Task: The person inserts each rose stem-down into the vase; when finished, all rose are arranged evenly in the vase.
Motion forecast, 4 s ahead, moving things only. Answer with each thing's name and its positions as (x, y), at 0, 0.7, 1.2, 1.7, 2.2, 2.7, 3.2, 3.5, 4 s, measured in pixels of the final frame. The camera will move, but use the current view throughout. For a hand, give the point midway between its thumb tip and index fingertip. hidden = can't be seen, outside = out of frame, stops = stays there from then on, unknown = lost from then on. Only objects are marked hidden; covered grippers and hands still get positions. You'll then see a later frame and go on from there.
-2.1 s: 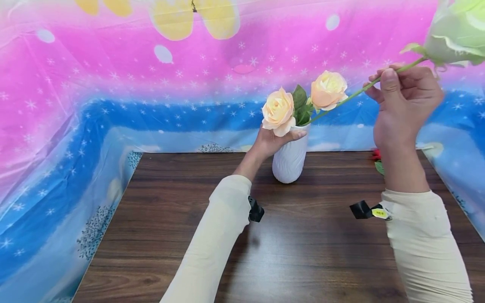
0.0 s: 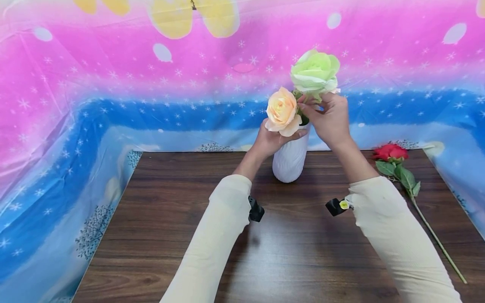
pale green rose: (314, 75) (300, 90) (294, 91) (293, 94) (300, 96) (303, 99) stops
right hand: (291, 104) (291, 103) (287, 109) (287, 111) (296, 117) (310, 128) (341, 151) (367, 158) (398, 176)

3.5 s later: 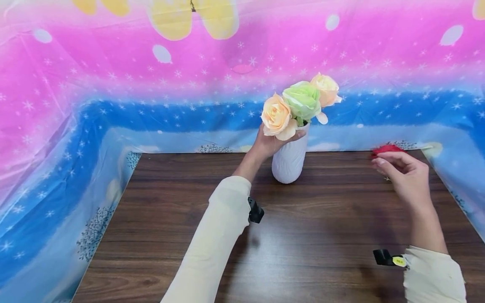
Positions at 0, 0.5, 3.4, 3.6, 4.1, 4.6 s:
red rose with leafy stem: (386, 151) (386, 151) (385, 155) (398, 149) (403, 135) (401, 122)
right hand: (366, 158) (396, 176) (381, 181) (385, 175) (388, 161) (384, 147)

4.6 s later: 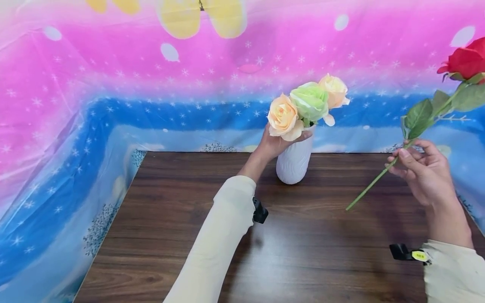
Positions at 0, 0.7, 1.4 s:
red rose with leafy stem: (423, 125) (413, 107) (413, 79)
right hand: (392, 149) (380, 131) (374, 106)

